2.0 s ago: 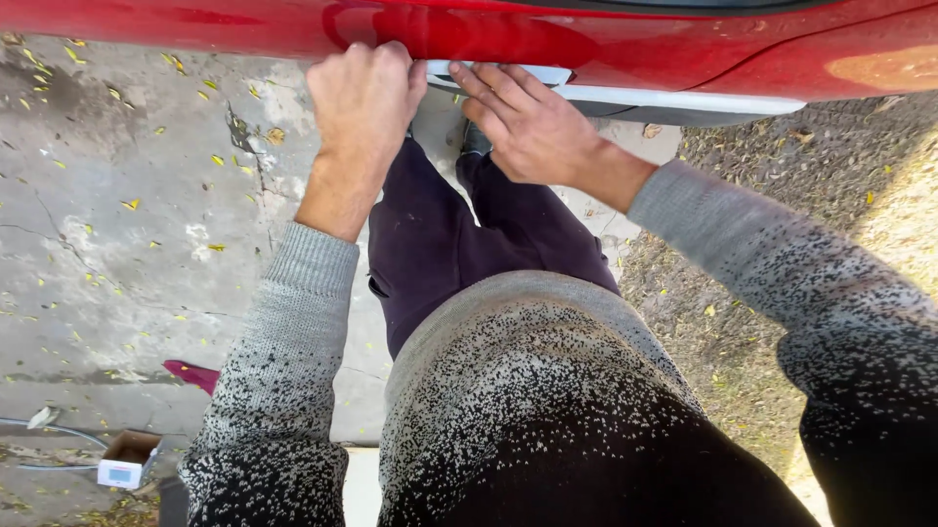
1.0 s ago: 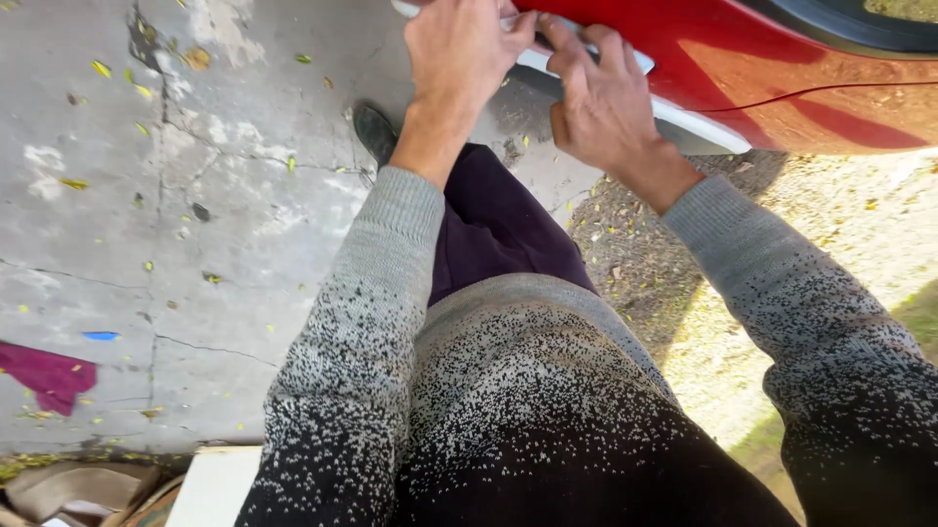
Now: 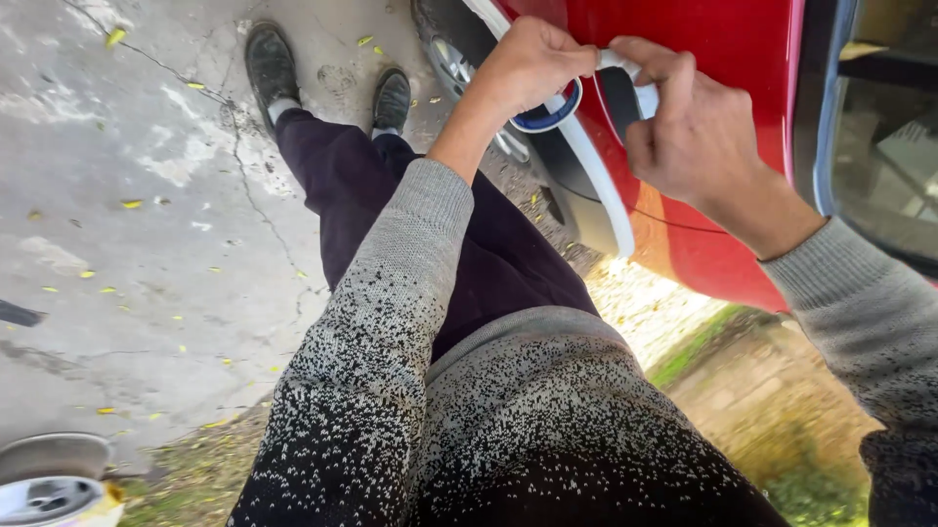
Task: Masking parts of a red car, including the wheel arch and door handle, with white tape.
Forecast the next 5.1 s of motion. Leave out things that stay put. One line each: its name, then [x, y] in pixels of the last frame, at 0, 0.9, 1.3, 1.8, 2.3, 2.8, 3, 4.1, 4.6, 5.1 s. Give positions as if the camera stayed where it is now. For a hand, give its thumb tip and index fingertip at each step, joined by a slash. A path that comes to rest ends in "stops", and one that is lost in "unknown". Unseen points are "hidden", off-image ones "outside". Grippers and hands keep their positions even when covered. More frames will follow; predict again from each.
roll of white masking tape with blue core: [547, 102] [486, 156] [488, 155] [492, 185] [535, 161] [611, 185] [608, 195] [640, 42] [642, 38] [643, 34]
left hand: [595, 56]/[582, 75] [455, 120]/[475, 118] [459, 122]/[479, 125] [484, 141]/[491, 160] [530, 121]/[535, 128] [627, 182]/[639, 176] [620, 180]/[632, 174] [652, 66]/[645, 44] [641, 38]/[629, 39] [655, 47]/[650, 48]
right hand: [660, 113]/[665, 80] [599, 88]/[592, 57] [548, 131]/[537, 88] [517, 185]/[500, 147] [587, 176]/[581, 150] [607, 189]/[608, 171] [616, 187]/[618, 181] [666, 136]/[661, 158] [642, 135]/[618, 158] [620, 49]/[609, 95]

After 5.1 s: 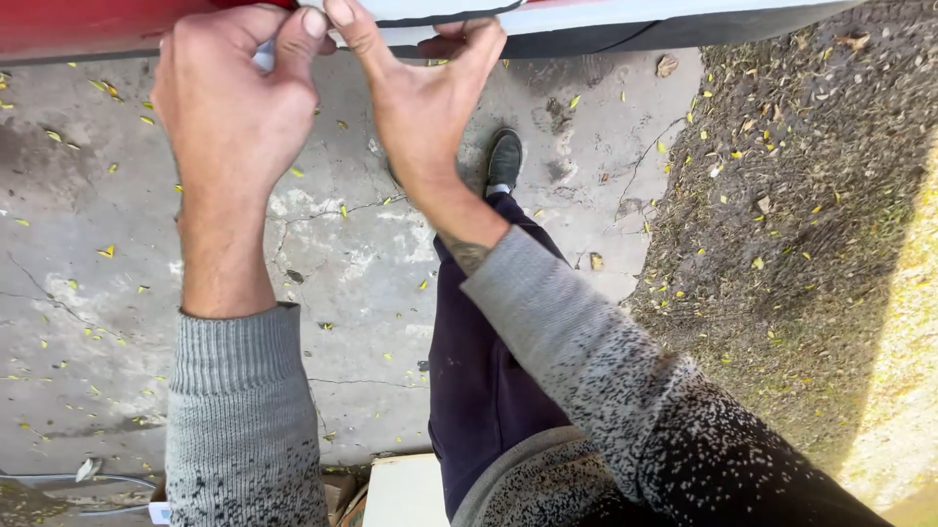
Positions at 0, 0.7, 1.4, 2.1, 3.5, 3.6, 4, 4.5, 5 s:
roll of white masking tape with blue core: [267, 56] [331, 151] [375, 216] hidden [236, 93] [245, 90] [245, 96] [248, 85] [261, 90]
left hand: [306, 23]/[315, 20] [307, 8]/[298, 27] [344, 187]/[380, 188] [431, 161]/[451, 161] [300, 81]/[272, 73] [303, 83]/[273, 73] [297, 77]/[271, 77] [293, 59]/[273, 64] [309, 47]/[269, 106]
right hand: [349, 17]/[436, 28] [334, 20]/[366, 13] [460, 41]/[490, 44] [573, 15]/outside [548, 19]/[563, 26] [549, 17]/[565, 30] [534, 21]/[549, 25] outside/[584, 46] [491, 100]/[455, 42]

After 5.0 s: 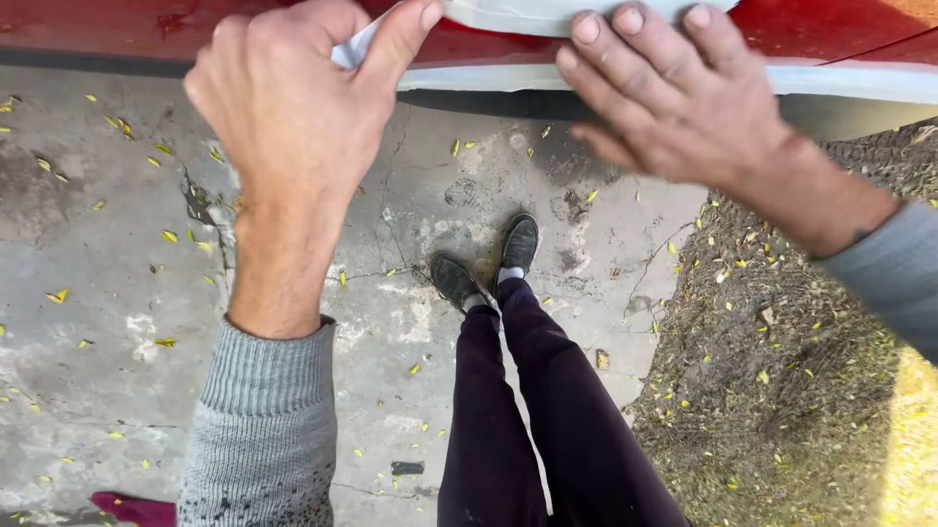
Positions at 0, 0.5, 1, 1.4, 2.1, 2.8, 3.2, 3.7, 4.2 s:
roll of white masking tape with blue core: [349, 53] [396, 87] [521, 277] [506, 421] outside outside outside outside outside
left hand: [429, 6]/[349, 80] [427, 32]/[411, 101] [477, 239]/[497, 254] [468, 388]/[485, 408] outside outside outside outside outside
right hand: [593, 136]/[578, 55] [537, 138]/[443, 73] [603, 36]/outside [742, 64]/[660, 127] outside outside unknown

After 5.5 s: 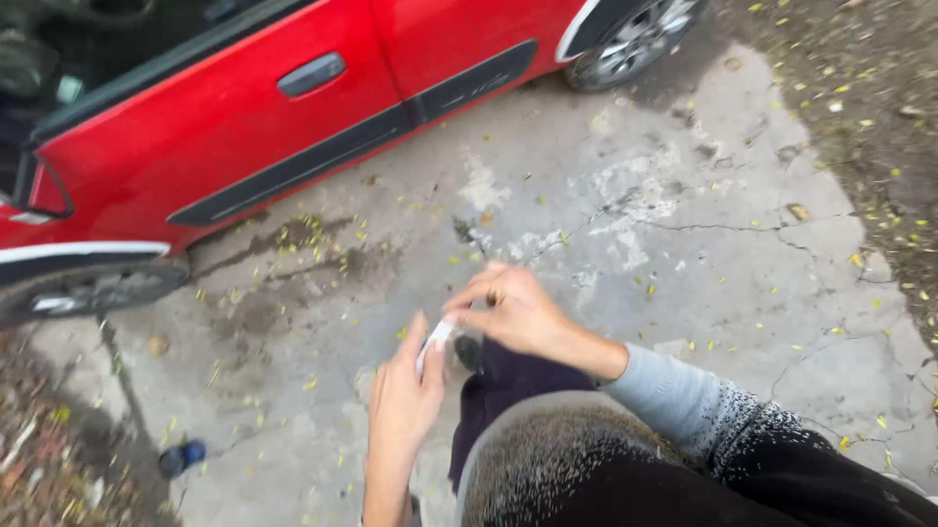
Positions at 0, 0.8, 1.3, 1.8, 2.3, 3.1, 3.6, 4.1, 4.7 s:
roll of white masking tape with blue core: [432, 346] [344, 20] [347, 15] [341, 21] [317, 24] [306, 37] [303, 56] [255, 86] hidden
left hand: [436, 346]/[443, 337] [345, 17]/[337, 19] [348, 13]/[338, 15] [345, 17]/[331, 20] [336, 18]/[326, 20] [326, 26]/[323, 28] [313, 35]/[314, 37] [274, 78]/[269, 87] [287, 87]/[279, 93]
right hand: [453, 320]/[450, 309] [359, 75]/[364, 83] [348, 71]/[354, 80] [347, 74]/[362, 93] [347, 70]/[347, 75] [330, 67]/[352, 57] [354, 70]/[337, 44] [375, 64]/[343, 51] [331, 74]/[311, 68]

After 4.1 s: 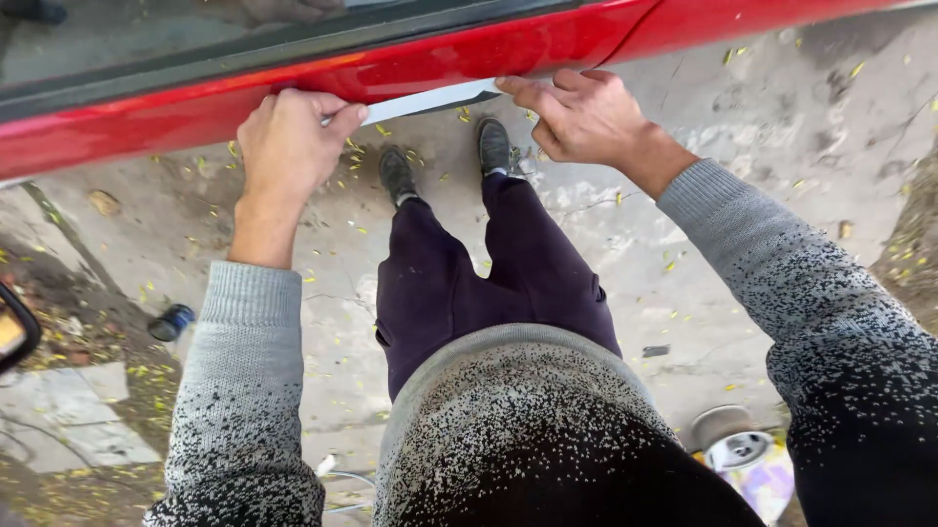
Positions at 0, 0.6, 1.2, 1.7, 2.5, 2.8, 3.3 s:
roll of white masking tape with blue core: [325, 122] hidden hidden hidden [431, 130] [446, 132] [445, 179]
left hand: [364, 116]/[347, 113] [377, 111]/[361, 116] [379, 105]/[365, 117] [392, 105]/[381, 121] [421, 94]/[423, 85] [421, 94]/[432, 98] [417, 167]/[427, 173]
right hand: [547, 111]/[502, 81] [473, 133]/[439, 114] [483, 127]/[443, 99] [477, 128]/[437, 111] [442, 120]/[405, 111] [435, 118]/[397, 98] [495, 98]/[492, 77]

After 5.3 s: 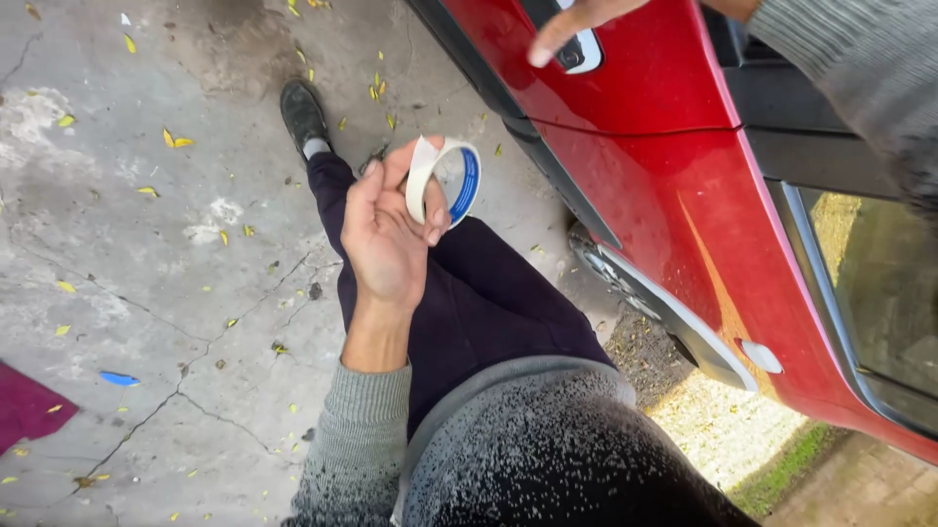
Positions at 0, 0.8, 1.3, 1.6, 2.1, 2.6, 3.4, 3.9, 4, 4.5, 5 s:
roll of white masking tape with blue core: [443, 181] [449, 158] [448, 93] outside outside outside outside outside outside [325, 119] hidden
left hand: [367, 167]/[437, 143] [481, 172]/[499, 160] [459, 132]/[485, 104] [467, 20]/[463, 11] outside outside outside outside outside [336, 88]/[340, 106] [367, 114]/[369, 117]
right hand: [547, 63]/[535, 25] [493, 188]/[492, 159] [466, 138]/[483, 141] [571, 104]/[575, 116] [574, 85]/[582, 117] [572, 93]/[586, 133] [479, 114]/[550, 98] outside/[593, 76] outside/[590, 64] [396, 20]/[505, 29] [577, 129]/[573, 95]

